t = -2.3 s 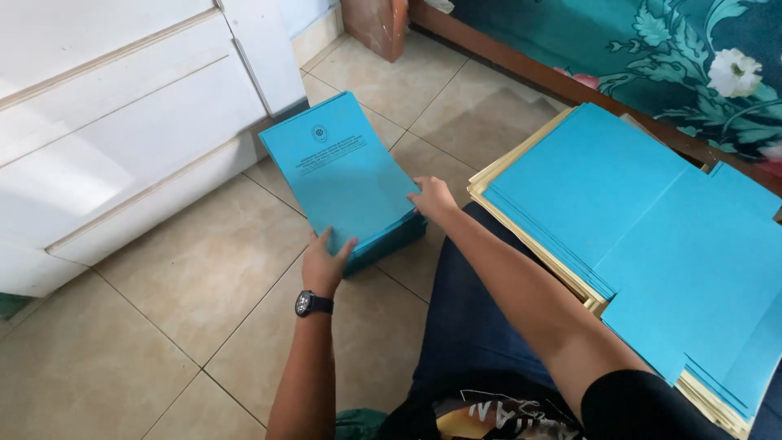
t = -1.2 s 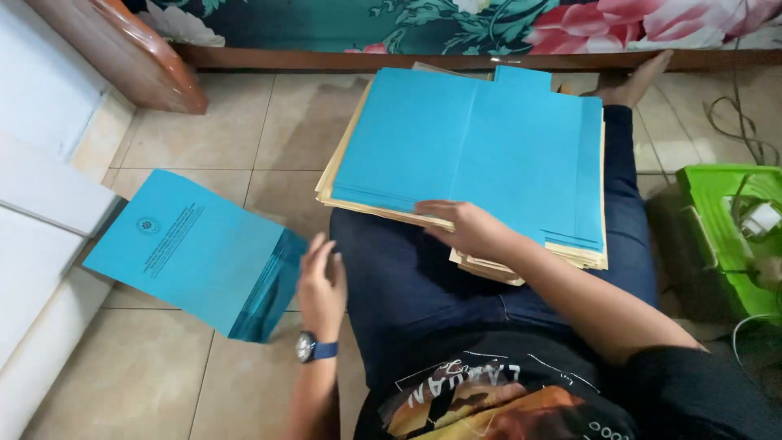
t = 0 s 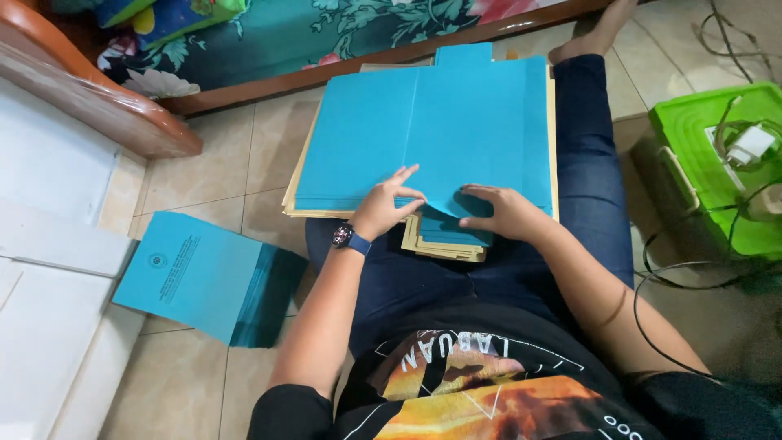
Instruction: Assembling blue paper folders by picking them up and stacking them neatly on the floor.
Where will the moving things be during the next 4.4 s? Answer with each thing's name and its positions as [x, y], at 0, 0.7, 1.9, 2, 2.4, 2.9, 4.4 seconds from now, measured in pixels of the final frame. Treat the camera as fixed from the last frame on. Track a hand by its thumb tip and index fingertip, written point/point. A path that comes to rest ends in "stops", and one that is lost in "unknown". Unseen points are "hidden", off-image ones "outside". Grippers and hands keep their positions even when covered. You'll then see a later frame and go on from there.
blue paper folder: [425, 137] [418, 142] [412, 140] [413, 138] [414, 138] [401, 142] [464, 159]
left hand: [422, 202]/[428, 198] [421, 188]/[433, 177] [441, 209]/[441, 190] [440, 209]/[441, 190] [433, 194]/[453, 181] [430, 209]/[427, 209] [392, 187]/[397, 195]
right hand: [460, 224]/[463, 193] [442, 223]/[431, 206] unknown

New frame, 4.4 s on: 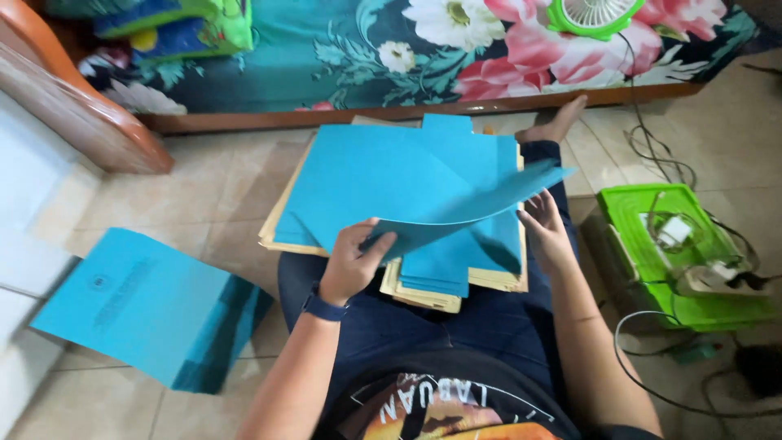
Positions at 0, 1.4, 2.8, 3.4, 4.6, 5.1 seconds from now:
blue paper folder: [450, 218] [417, 223] [265, 191] [133, 318] [139, 299] [139, 299]
left hand: [391, 235]/[395, 243] [367, 215]/[358, 197] [219, 319]/[216, 307] [161, 379]/[124, 388] [217, 341]/[190, 333] [408, 278]/[411, 245]
right hand: [518, 214]/[533, 185] [457, 201]/[465, 175] [339, 250]/[342, 230] [201, 310]/[199, 284] [292, 314]/[270, 286] [437, 299]/[433, 253]

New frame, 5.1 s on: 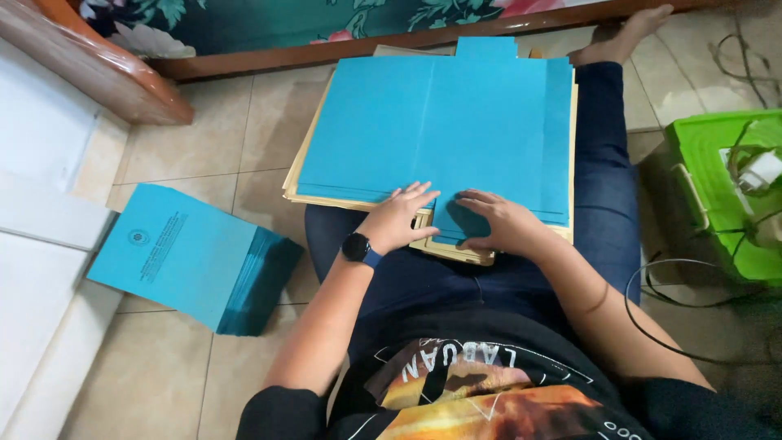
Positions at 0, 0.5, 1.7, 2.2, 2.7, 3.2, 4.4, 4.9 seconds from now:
blue paper folder: [437, 137] [450, 129] [438, 134] [436, 134] [434, 128] [417, 125] [406, 126] [505, 159]
left hand: [432, 228]/[435, 193] [446, 189]/[448, 192] [450, 184]/[462, 167] [459, 202]/[459, 170] [461, 192]/[478, 174] [450, 200]/[469, 184] [467, 206]/[490, 189] [414, 190]/[423, 193]
right hand: [464, 249]/[458, 201] [489, 203]/[489, 176] [485, 214]/[475, 197] [498, 204]/[491, 200] [495, 188]/[489, 189] [515, 180]/[534, 153] [506, 126]/[519, 102] [565, 138]/[572, 105]

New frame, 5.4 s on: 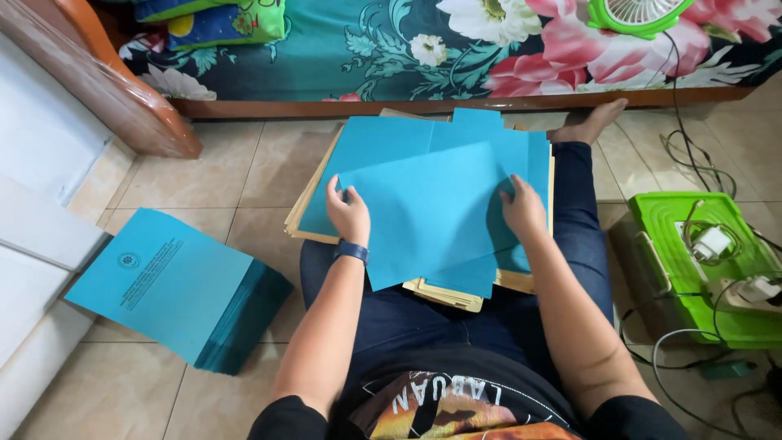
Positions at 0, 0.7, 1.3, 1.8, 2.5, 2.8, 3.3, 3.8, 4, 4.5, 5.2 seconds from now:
blue paper folder: [428, 210] [437, 222] [444, 228] [436, 211] [240, 186] [117, 267] [151, 298] [156, 297] [152, 293] [167, 281] [167, 281]
blue paper folder: [391, 138] [391, 138] [391, 138] [391, 138] [391, 138] [391, 138] [391, 138] [391, 138] [391, 138] [391, 138] [487, 184]
left hand: [354, 187]/[334, 175] [393, 211]/[387, 191] [406, 226]/[388, 201] [393, 263]/[394, 264] [199, 315]/[204, 305] [134, 359]/[124, 362] [188, 363]/[162, 365] [190, 365]/[171, 367] [200, 365]/[182, 368] [366, 270]/[367, 258] [452, 233]/[442, 194]
right hand: [502, 195]/[514, 178] [409, 208]/[404, 182] [496, 229]/[513, 207] [533, 223]/[529, 205] [328, 249]/[320, 202] [225, 263]/[215, 230] [227, 303]/[228, 270] [233, 301]/[233, 265] [236, 299]/[229, 256] [456, 261]/[450, 230] [500, 243]/[502, 219]

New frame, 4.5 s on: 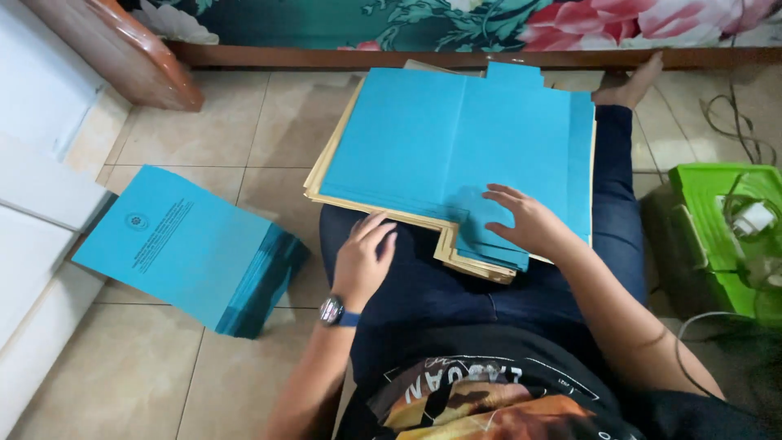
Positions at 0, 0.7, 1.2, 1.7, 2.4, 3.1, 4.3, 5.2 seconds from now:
blue paper folder: [458, 153] [478, 152] [468, 146] [471, 146] [466, 139] [460, 141] [443, 140] [479, 158]
left hand: [392, 236]/[394, 223] [479, 200]/[471, 158] [478, 194]/[469, 166] [474, 190]/[475, 166] [481, 204]/[510, 175] [505, 222]/[530, 200] [517, 229]/[534, 209] [409, 149]/[423, 163]
right hand: [485, 230]/[480, 198] [530, 213]/[533, 188] [516, 232]/[507, 212] [499, 228]/[491, 208] [597, 200]/[591, 190] [545, 216]/[568, 190] [535, 185]/[543, 165] [561, 171]/[594, 144]

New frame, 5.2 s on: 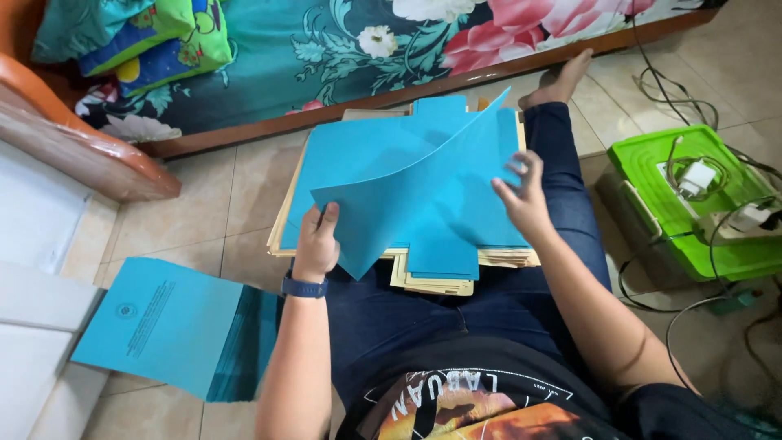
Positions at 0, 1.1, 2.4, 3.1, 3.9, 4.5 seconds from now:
blue paper folder: [409, 189] [417, 219] [409, 210] [114, 288] [143, 347] [147, 344]
left hand: [331, 200]/[350, 209] [383, 210]/[370, 192] [358, 268]/[370, 241] [170, 365]/[162, 368] [216, 387]/[191, 398] [227, 392]/[203, 403]
right hand: [489, 184]/[512, 152] [433, 195]/[417, 182] [560, 173]/[541, 154] [258, 269]/[257, 244] [225, 327]/[229, 296] [244, 330]/[225, 281]

